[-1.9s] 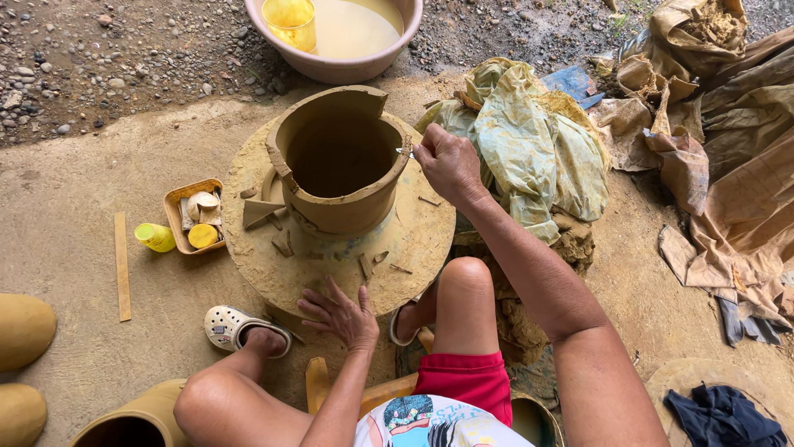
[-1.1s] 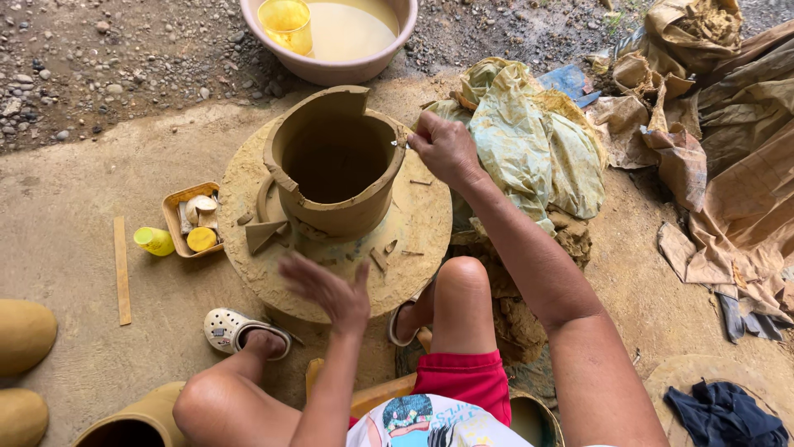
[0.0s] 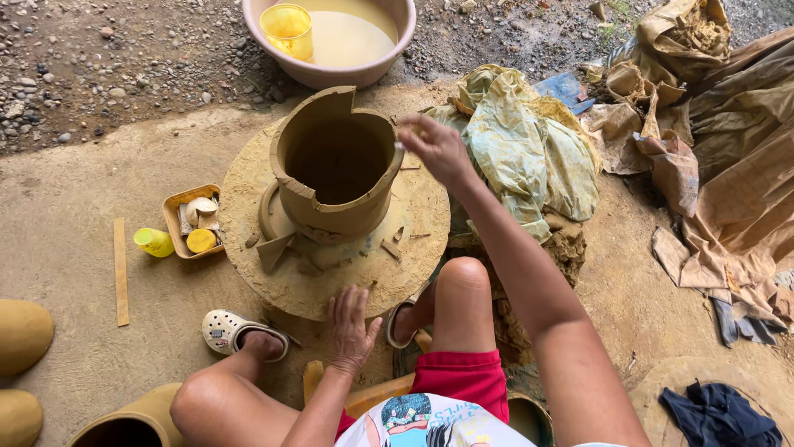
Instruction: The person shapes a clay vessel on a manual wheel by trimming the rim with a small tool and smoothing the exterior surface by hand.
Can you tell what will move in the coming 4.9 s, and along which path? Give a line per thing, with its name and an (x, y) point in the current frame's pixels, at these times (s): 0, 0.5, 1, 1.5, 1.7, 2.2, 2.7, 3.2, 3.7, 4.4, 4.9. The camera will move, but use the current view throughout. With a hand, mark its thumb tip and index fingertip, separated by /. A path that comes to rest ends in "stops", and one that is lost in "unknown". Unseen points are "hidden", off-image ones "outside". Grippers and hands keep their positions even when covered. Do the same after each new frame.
cylindrical clay vessel: (336, 164) (339, 166) (337, 166) (340, 168) (341, 169) (340, 170) (340, 170) (341, 169) (346, 168) (354, 165) (347, 162)
small metal trimming blade: (401, 144) (415, 118) (403, 141) (406, 152) (407, 153) (405, 158) (410, 148) (396, 182) (429, 167) (425, 166) (416, 149)
left hand: (381, 318)/(361, 290) (389, 321)/(387, 307) (368, 320)/(362, 302) (372, 319)/(381, 299) (379, 315)/(386, 296) (389, 312)/(393, 294) (402, 311)/(403, 288) (369, 316)/(364, 299) (356, 323)/(331, 301) (365, 228)/(290, 184) (372, 226)/(287, 176)
right hand: (402, 134)/(402, 128) (420, 111)/(412, 122) (410, 140)/(420, 141) (413, 152)/(423, 155) (413, 153)/(424, 156) (413, 160)/(423, 162) (420, 148)/(424, 156) (405, 179)/(412, 182) (434, 167)/(433, 169) (430, 169)/(426, 166) (424, 147)/(430, 150)

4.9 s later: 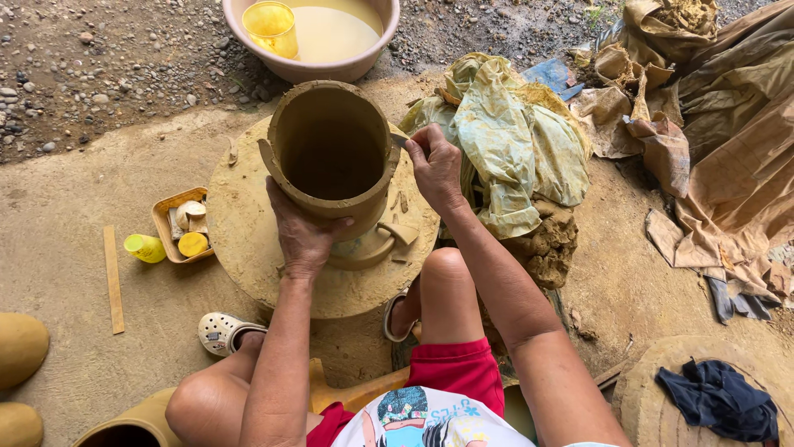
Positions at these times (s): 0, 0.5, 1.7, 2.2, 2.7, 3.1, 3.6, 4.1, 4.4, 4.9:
small metal trimming blade: (401, 142) (395, 144) (396, 152) (397, 152) (405, 139) (395, 143) (389, 162) (396, 153) (392, 166) (389, 172)
left hand: (359, 222)/(269, 174) (368, 213)/(273, 183) (366, 209)/(283, 189) (364, 215)/(280, 185) (367, 214)/(283, 191) (369, 206)/(284, 191) (376, 201)/(291, 194) (363, 206)/(279, 183) (369, 207)/(285, 191) (374, 201)/(293, 197)
right hand: (409, 139)/(415, 142) (405, 144)/(413, 147) (405, 155)/(412, 160) (408, 152)/(414, 157) (412, 139)/(417, 147) (404, 146)/(410, 150) (400, 162)/(406, 166) (405, 152)/(411, 157) (398, 170)/(405, 177) (392, 178)/(400, 186)

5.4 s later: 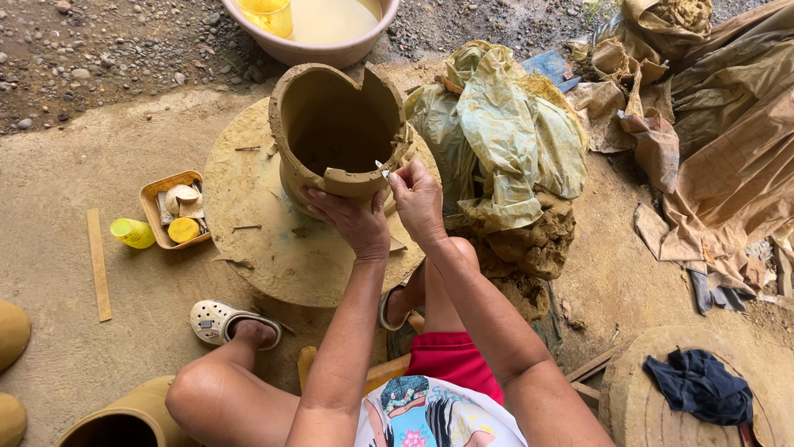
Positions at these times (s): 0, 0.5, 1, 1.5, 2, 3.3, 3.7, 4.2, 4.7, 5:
round pottery wheel: (321, 201) (323, 197) (323, 201) (329, 203) (326, 202) (329, 201) (312, 200) (308, 192) stops
small metal trimming blade: (383, 170) (402, 207) (411, 241) (406, 239) (406, 241) (413, 203) (300, 130) (277, 123) stops
left hand: (386, 186)/(311, 191) (334, 269)/(295, 256) (315, 260)/(275, 244) (383, 184)/(371, 169) (378, 172)/(377, 164) (342, 283)/(307, 261) (337, 206)/(258, 148) (341, 196)/(270, 154) stops
right hand: (391, 173)/(398, 182) (400, 200)/(408, 217) (402, 244)/(411, 248) (404, 249)/(407, 245) (403, 251)/(404, 248) (412, 210)/(413, 197) (310, 127)/(301, 114) (288, 121)/(291, 113) stops

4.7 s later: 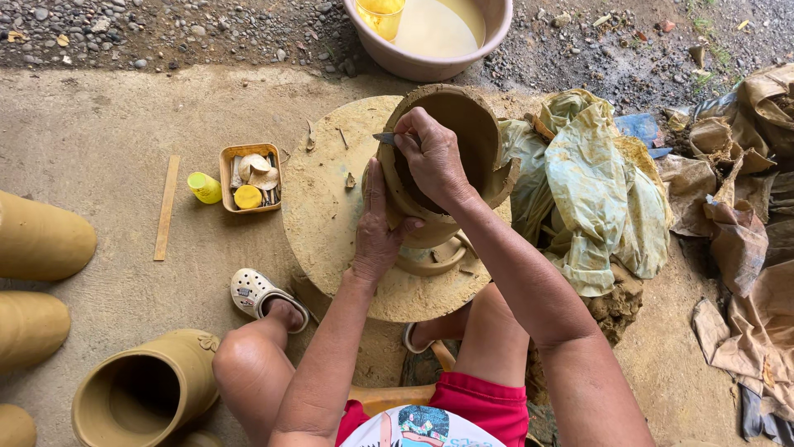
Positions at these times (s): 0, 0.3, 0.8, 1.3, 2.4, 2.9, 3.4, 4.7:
cylindrical clay vessel: (440, 163) (441, 164) (438, 159) (440, 162) (440, 160) (440, 162) (436, 169) (422, 156)
small metal trimming blade: (386, 138) (386, 135) (381, 138) (386, 129) (385, 149) (385, 173) hidden hidden
left hand: (426, 222)/(371, 163) (424, 225)/(372, 162) (429, 223)/(370, 164) (427, 229)/(370, 159) (431, 228)/(367, 174) (423, 234)/(366, 164) (412, 232)/(367, 159) (397, 291)/(373, 263)
right hand: (397, 136)/(403, 131) (399, 135)/(404, 132) (392, 136)/(399, 132) (398, 130)/(404, 127) (397, 147)/(403, 143) (396, 175)/(403, 167) (405, 204)/(409, 196) (402, 232)/(423, 216)

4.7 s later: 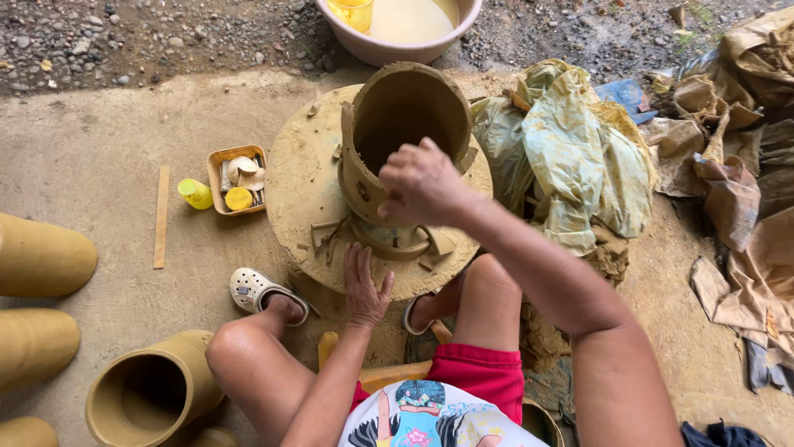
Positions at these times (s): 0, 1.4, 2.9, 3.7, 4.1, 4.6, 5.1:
cylindrical clay vessel: (403, 140) (406, 126) (398, 127) (397, 124) (416, 125) stops
small metal trimming blade: hidden (462, 243) (441, 260) (474, 168) (466, 130) (466, 132) (464, 141)
left hand: (392, 273)/(366, 248) (323, 261)/(298, 260) (371, 283)/(317, 272) (384, 291)/(368, 291) (427, 182)/(423, 174) (447, 158)/(439, 132) (448, 156)/(444, 125)
right hand: (384, 209)/(402, 191) (453, 249)/(455, 246) (446, 266)/(436, 260) (484, 176)/(482, 176) (478, 133)/(482, 137) (479, 132)/(484, 139) (474, 140)/(482, 149)

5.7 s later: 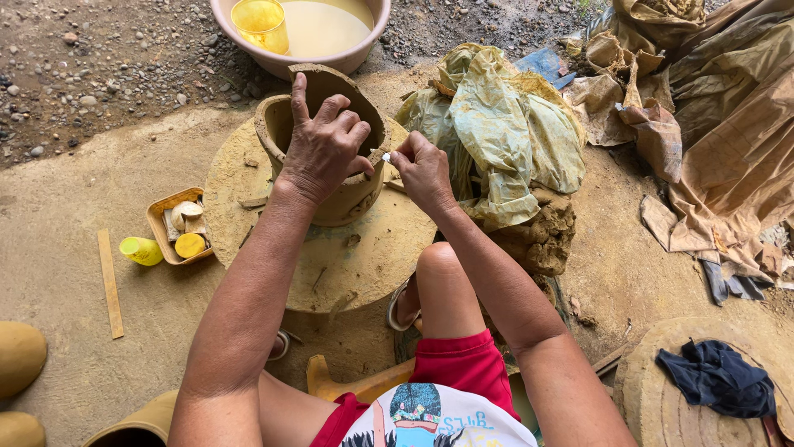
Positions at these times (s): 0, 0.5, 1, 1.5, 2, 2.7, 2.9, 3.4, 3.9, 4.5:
small metal trimming blade: (385, 156) (383, 158) (385, 161) (377, 255) (389, 120) (384, 137) (384, 143) stops
left hand: (370, 171)/(360, 130) (371, 167)/(365, 118) (374, 162)/(374, 113) (354, 252)/(352, 249) (300, 265)/(283, 260) (304, 266)/(291, 265) (308, 267)/(295, 266) (377, 195)/(358, 171) (369, 168)/(360, 125) (370, 168)/(361, 117)
right hand: (391, 152)/(401, 157) (390, 154)/(399, 160) (392, 158)/(399, 166) (390, 241)/(390, 231) (400, 120)/(404, 120) (395, 138)/(402, 142) (396, 140)/(403, 147) (395, 141)/(402, 145) (393, 140)/(402, 146) (391, 148)/(401, 153)

